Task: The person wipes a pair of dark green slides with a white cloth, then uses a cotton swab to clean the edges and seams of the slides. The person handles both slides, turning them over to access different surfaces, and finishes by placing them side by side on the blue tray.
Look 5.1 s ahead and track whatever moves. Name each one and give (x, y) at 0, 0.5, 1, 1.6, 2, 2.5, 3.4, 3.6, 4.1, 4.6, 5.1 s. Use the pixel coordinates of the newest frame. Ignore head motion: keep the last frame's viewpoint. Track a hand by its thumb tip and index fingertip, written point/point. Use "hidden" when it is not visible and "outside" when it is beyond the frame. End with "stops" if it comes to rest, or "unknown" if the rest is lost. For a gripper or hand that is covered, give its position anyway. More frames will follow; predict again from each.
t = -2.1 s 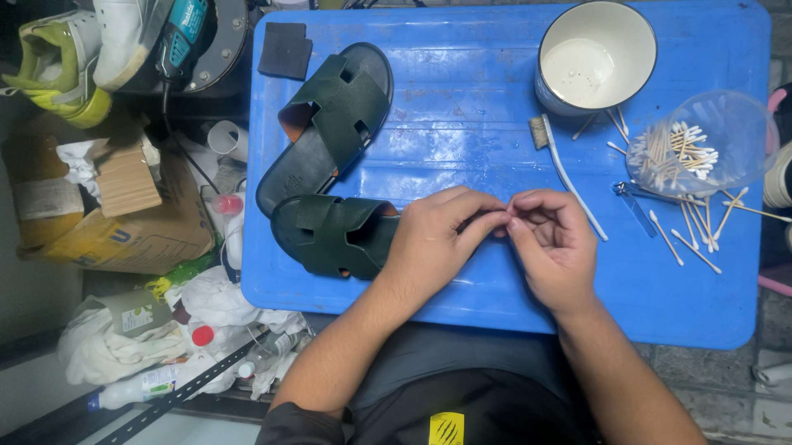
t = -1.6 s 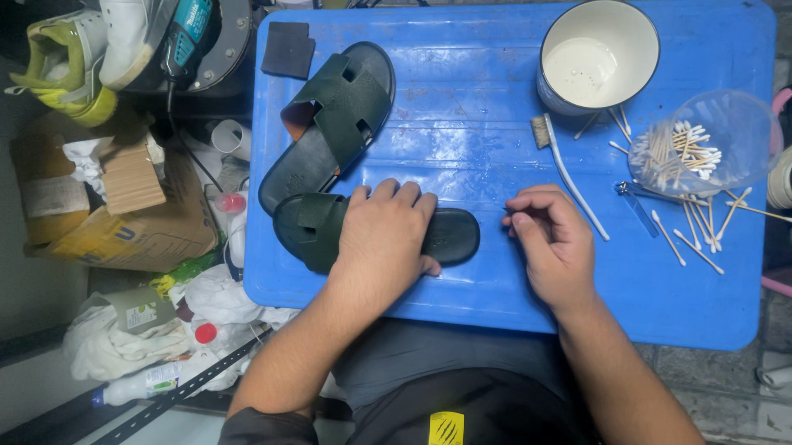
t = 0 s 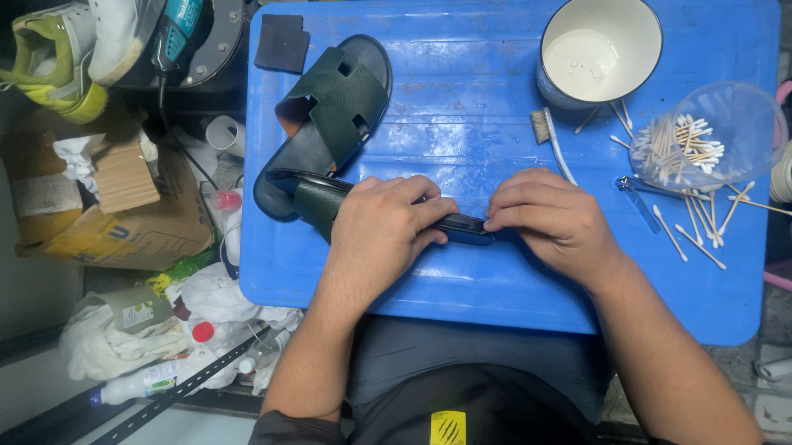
dark green slide sandal: (377, 211) (378, 211) (377, 211) (377, 226) stops
small dark sandpaper scrap: (484, 229) (486, 228) (486, 230) (515, 197) (499, 206) (500, 205) (503, 202) (503, 202) (501, 201) (502, 208) (494, 214)
left hand: (446, 241)/(452, 210) (446, 240)/(452, 209) (446, 238)/(452, 207) (444, 219)/(447, 196) stops
right hand: (507, 225)/(492, 222) (508, 226)/(497, 219) (506, 226)/(497, 221) (524, 207)/(521, 193) (499, 219)/(501, 204) (503, 216)/(505, 207) (506, 210)/(506, 205) (507, 212)/(507, 205) (503, 208)/(502, 202) (501, 219)/(504, 208) (495, 224)/(500, 215)

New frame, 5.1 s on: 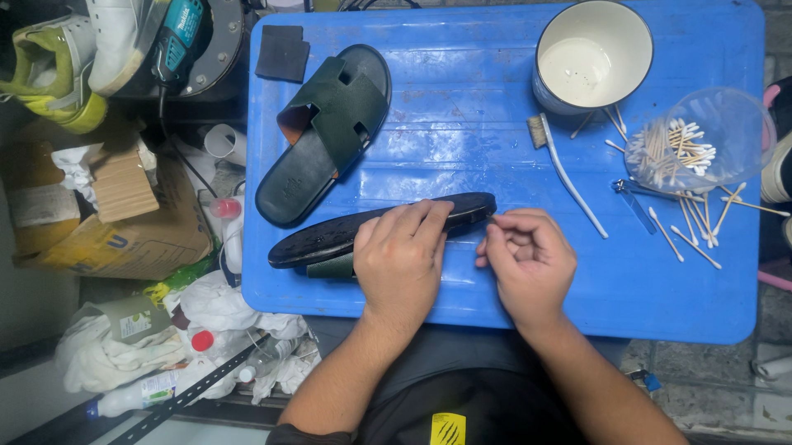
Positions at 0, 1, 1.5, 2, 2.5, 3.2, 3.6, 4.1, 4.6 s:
dark green slide sandal: (380, 235) (391, 231) (391, 231) (396, 232) (402, 213) (400, 213) (401, 211) (399, 206) (404, 222)
small dark sandpaper scrap: (491, 219) (507, 213) (515, 211) (546, 198) (530, 210) (519, 211) (518, 214) (517, 220) hidden
left hand: (442, 228)/(445, 201) (467, 172)/(443, 172) (515, 225)/(502, 189) (483, 294)/(491, 209) (499, 257)/(500, 184) (497, 257)/(497, 193) (498, 253)/(497, 184) stops
right hand: (493, 229)/(497, 220) (502, 212)/(502, 205) (523, 220)/(527, 204) (554, 205)/(556, 193) (537, 221)/(538, 202) (524, 220)/(527, 209) (520, 221)/(524, 212) (523, 226)/(530, 216) (517, 239)/(522, 208)

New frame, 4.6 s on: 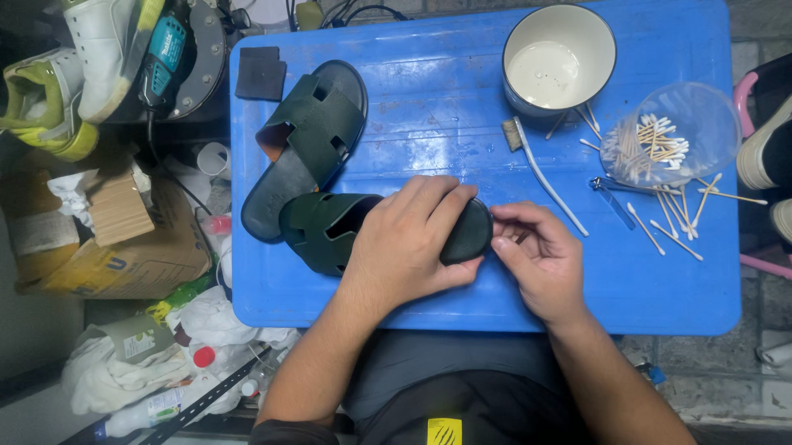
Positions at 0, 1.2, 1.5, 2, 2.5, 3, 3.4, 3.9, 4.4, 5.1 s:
dark green slide sandal: (381, 232) (377, 240) (377, 240) (380, 238) (390, 239) (388, 264) (383, 261) (391, 251) (392, 251) (485, 254)
left hand: (472, 263)/(470, 187) (474, 261)/(465, 208) (475, 264)/(466, 209) (479, 270)/(467, 216) (490, 263)/(481, 197) (397, 318)/(366, 234) (378, 305)/(362, 268) (357, 288)/(330, 251) (351, 279)/(321, 224) (331, 208)/(277, 173)
right hand: (498, 242)/(500, 212) (499, 241)/(494, 230) (502, 235)/(494, 230) (501, 240)/(492, 234) (511, 215)/(498, 205) (492, 247)/(497, 221) (496, 248)/(499, 226) (509, 232)/(517, 212) (517, 235)/(525, 212) (567, 300)/(569, 291)

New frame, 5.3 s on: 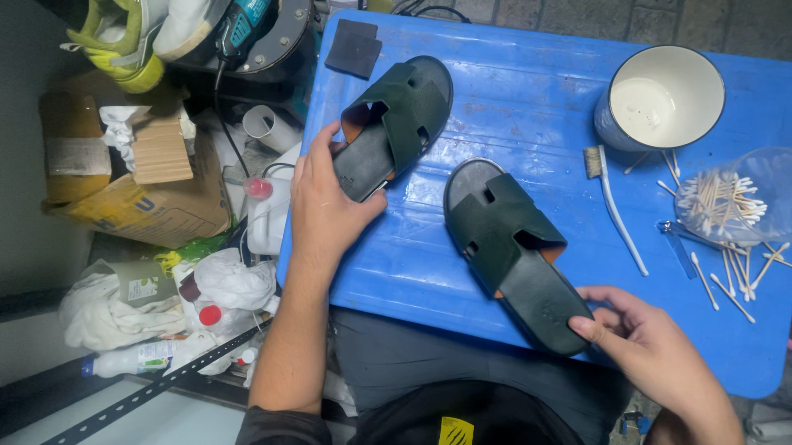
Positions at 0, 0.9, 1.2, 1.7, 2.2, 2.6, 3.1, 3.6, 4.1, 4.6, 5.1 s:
dark green slide sandal: (517, 257) (398, 194) (398, 194) (365, 164) stops
dark green slide sandal: (390, 130) (474, 148) (497, 159) (502, 143) (488, 142) (480, 146) (481, 151) (479, 154) stops
small dark sandpaper scrap: hidden hidden hidden hidden hidden hidden (571, 214) (557, 223) (543, 231) (543, 233) (546, 237)
left hand: (378, 194)/(334, 126) (500, 223)/(451, 163) (479, 248)/(452, 198) (401, 225)/(413, 168) (536, 179)/(565, 147) (521, 178)/(544, 160) (541, 251)/(546, 183) (524, 254)/(541, 201) (522, 253)/(506, 220) stops
right hand: (576, 323)/(570, 299) (532, 262)/(528, 227) (560, 227)/(552, 213) (584, 198)/(576, 192) (547, 233)/(556, 185) (598, 229)/(605, 209) (578, 220)/(579, 213) (564, 222)/(560, 215) (560, 232)/(556, 224) stops

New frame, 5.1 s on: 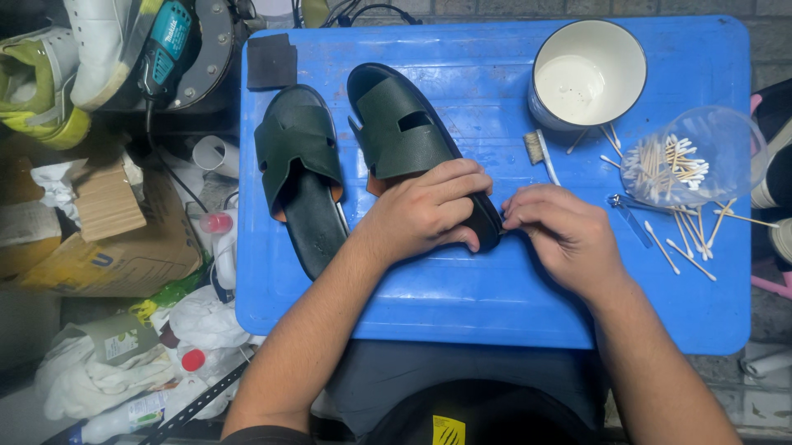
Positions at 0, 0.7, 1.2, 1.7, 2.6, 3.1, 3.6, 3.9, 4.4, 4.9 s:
right hand: (520, 221)/(512, 217) (519, 218)/(513, 214) (520, 226)/(512, 220) (519, 215)/(513, 211) (523, 215)/(514, 210) (523, 216)/(513, 212) (522, 220)/(512, 214) (527, 227)/(518, 221) (519, 230)/(519, 222) (519, 238)/(519, 227)

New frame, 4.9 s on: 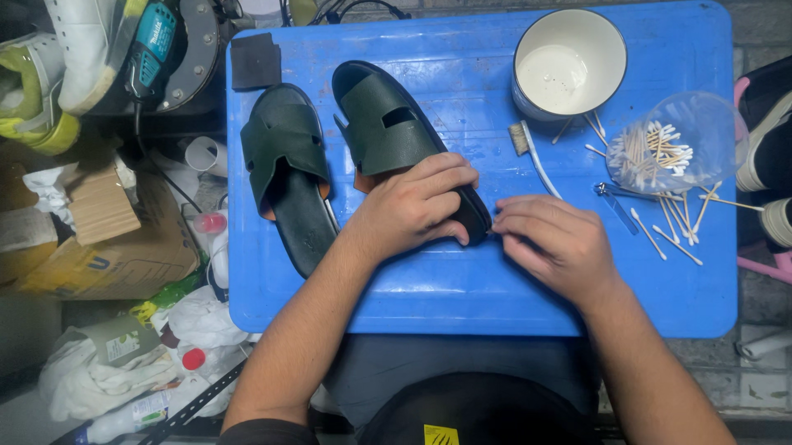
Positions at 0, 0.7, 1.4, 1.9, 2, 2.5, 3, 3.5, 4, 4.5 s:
dark green slide sandal: (405, 152) (407, 153) (405, 153) (409, 150) (412, 146) (431, 161) stops
small dark sandpaper scrap: (491, 231) (492, 230) (485, 245) (502, 227) (511, 221) (539, 190) (548, 184) (539, 193) (536, 198) (530, 212)
left hand: (468, 243)/(450, 211) (467, 244)/(449, 213) (468, 243)/(446, 212) (452, 246)/(473, 185) (454, 227)/(478, 170) (487, 231)/(521, 151) (496, 221)/(516, 145) (493, 225)/(519, 147) stops
right hand: (503, 235)/(502, 223) (498, 232)/(502, 228) (485, 247)/(495, 246) (505, 233)/(513, 231) (519, 220)/(528, 217) (539, 203)/(549, 183) (545, 196)/(555, 182) (541, 200)/(549, 190) (539, 203)/(545, 194) (538, 210)/(543, 203)

